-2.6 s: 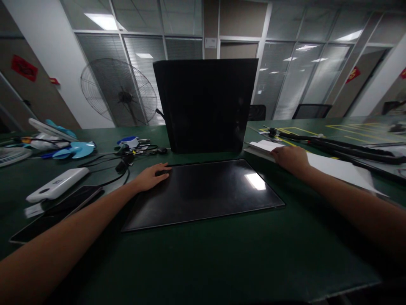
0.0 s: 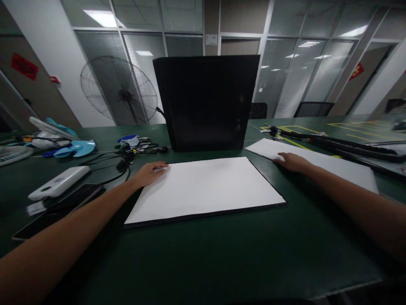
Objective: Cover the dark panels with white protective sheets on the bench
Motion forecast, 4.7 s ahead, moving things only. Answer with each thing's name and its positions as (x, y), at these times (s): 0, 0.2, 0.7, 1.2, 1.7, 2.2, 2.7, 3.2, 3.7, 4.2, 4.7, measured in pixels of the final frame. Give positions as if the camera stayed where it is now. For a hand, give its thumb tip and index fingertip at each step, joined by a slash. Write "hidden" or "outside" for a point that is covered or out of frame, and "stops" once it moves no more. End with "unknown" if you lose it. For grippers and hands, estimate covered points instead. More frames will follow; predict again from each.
translucent white sheet: (317, 164) (316, 163) (306, 164) (216, 190) (214, 189) (214, 187) (210, 186) (207, 190) (207, 187) stops
right hand: (274, 159)/(278, 156) (275, 158)/(276, 158) (263, 155)/(266, 156) (235, 219)/(216, 209) (233, 218)/(221, 189) (236, 223)/(220, 200) (241, 211)/(224, 202) (240, 214)/(222, 201) (238, 213)/(220, 200) (239, 180)/(234, 167) (251, 169)/(246, 163)

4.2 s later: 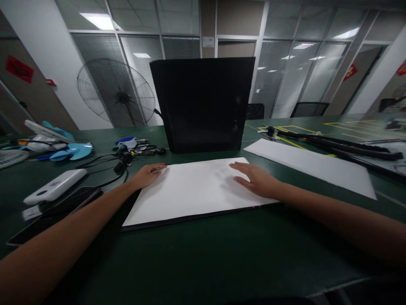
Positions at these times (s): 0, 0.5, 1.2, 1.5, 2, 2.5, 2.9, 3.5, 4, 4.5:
translucent white sheet: (309, 165) (309, 165) (316, 164) (310, 164) (258, 175) (217, 186) (215, 186) (205, 189) (201, 188) (201, 189)
right hand: (235, 180)/(230, 167) (247, 169)/(243, 163) (277, 157)/(277, 159) (273, 153)/(277, 155) (236, 186)/(238, 186) (230, 209)/(215, 193) (247, 165)/(250, 160) (248, 157)/(246, 155) (245, 164)/(242, 157) (241, 216)/(223, 185)

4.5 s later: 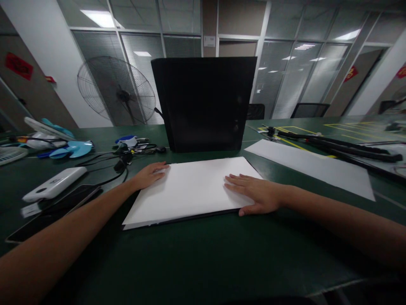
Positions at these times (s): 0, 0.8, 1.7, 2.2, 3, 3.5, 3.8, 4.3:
translucent white sheet: (310, 166) (310, 166) (310, 166) (302, 170) (289, 177) (287, 179) (255, 182) (245, 184)
right hand: (242, 216)/(224, 184) (242, 215)/(224, 187) (247, 170)/(242, 160) unknown

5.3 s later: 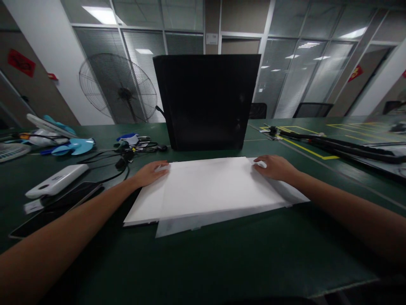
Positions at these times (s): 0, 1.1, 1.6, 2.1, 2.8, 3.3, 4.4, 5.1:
dark glossy panel: (207, 216) (207, 216) (207, 216) (207, 216) (207, 216) (207, 216) (204, 204) (213, 169)
translucent white sheet: (222, 190) (209, 185) (206, 186) (205, 186) (208, 186) (207, 185) (205, 179) (207, 161)
left hand: (168, 170)/(168, 165) (167, 172)/(167, 162) (160, 172)/(167, 163) (165, 171)/(168, 165) (166, 170)/(168, 164) (164, 170)/(168, 164) (162, 165)/(167, 165) (171, 175)/(173, 167)
right hand: (254, 166)/(254, 162) (249, 162)/(244, 159) (253, 158)/(248, 154) (245, 172)/(239, 163) (245, 216)/(223, 193) (243, 214)/(226, 200) (247, 205)/(237, 199) (266, 159)/(259, 153)

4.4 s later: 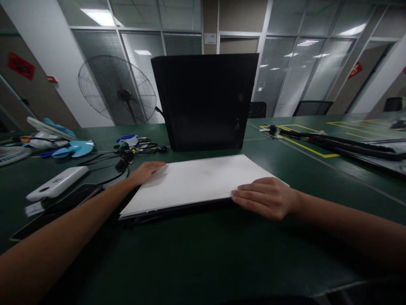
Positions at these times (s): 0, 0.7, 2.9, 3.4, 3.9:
dark glossy panel: (200, 206) (207, 172) hidden hidden (300, 163)
translucent white sheet: (203, 180) (205, 162) hidden (273, 145) (273, 145)
left hand: (161, 167)/(166, 167) (170, 177)/(172, 169) (168, 173)/(169, 165) stops
right hand: (244, 206)/(235, 200) (263, 159)/(256, 153) unknown

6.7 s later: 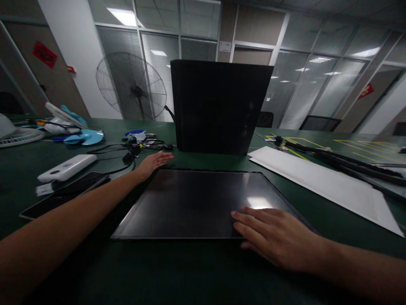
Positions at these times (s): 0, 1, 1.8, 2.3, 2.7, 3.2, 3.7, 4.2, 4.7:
dark glossy panel: (211, 202) (216, 224) stops
translucent white sheet: (314, 180) (320, 180) (255, 189) (242, 192) (228, 193) (221, 195) stops
left hand: (165, 151)/(173, 156) (185, 173)/(186, 167) (184, 170)/(185, 166) (186, 176)/(185, 167) (185, 178)/(185, 165) (178, 172)/(182, 170) (174, 173)/(180, 166) (178, 173)/(182, 167) (178, 173)/(182, 166)
right hand: (249, 245)/(231, 229) (278, 169)/(280, 170) (246, 220)/(236, 207) (262, 181)/(256, 169) (254, 187)/(251, 174) (262, 178)/(257, 170) (263, 179)/(256, 171) stops

